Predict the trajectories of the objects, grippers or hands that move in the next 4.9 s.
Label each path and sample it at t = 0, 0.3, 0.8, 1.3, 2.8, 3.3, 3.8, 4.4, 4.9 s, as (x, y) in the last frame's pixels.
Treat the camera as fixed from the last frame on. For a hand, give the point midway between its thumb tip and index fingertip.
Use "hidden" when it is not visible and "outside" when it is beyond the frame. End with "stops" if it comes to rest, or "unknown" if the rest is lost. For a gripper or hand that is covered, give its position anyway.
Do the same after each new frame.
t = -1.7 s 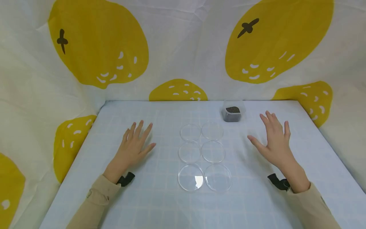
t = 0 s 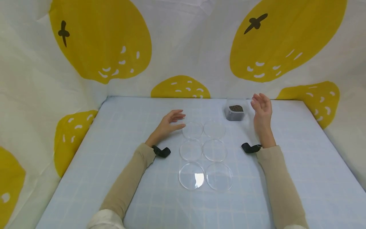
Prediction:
clear plastic tub of dark granules: (236, 109) (236, 109) (237, 110) (234, 112) (221, 108) (216, 109) (213, 112) (210, 113) (208, 114)
left hand: (183, 118) (187, 123) (189, 128) stops
right hand: (257, 97) (253, 102) (241, 110) (236, 112) (223, 108) (218, 109) (215, 112) (212, 113) (209, 113)

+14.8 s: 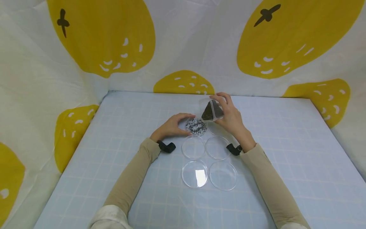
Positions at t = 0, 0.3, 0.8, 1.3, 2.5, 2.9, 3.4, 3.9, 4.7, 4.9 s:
clear plastic tub of dark granules: (210, 110) (211, 110) (211, 108) (227, 104) (242, 106) stops
right hand: (211, 108) (211, 108) (214, 107) (229, 101) (246, 102) (247, 102) (255, 104) (255, 109) (227, 124) (225, 126)

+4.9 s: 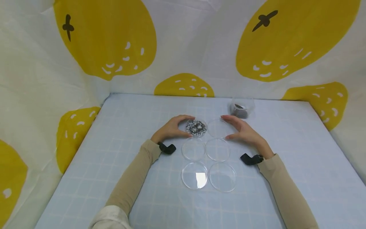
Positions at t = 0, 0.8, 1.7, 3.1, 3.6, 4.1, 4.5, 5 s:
clear petri dish lid: (218, 128) (218, 128) (219, 126) (205, 118) (198, 121) (195, 125) stops
right hand: (224, 128) (223, 128) (224, 124) (206, 117) (194, 120) (189, 126) (188, 127) (192, 120)

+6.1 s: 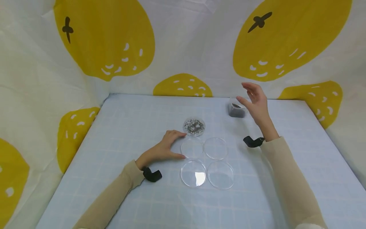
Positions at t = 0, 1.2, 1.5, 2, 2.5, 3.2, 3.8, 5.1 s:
clear plastic tub of dark granules: (238, 108) (239, 109) (238, 109) (239, 108) (233, 110) (222, 122) (215, 127) (210, 132)
right hand: (242, 89) (243, 107) (241, 109) (240, 108) (236, 110) (225, 123) (218, 127) (210, 131)

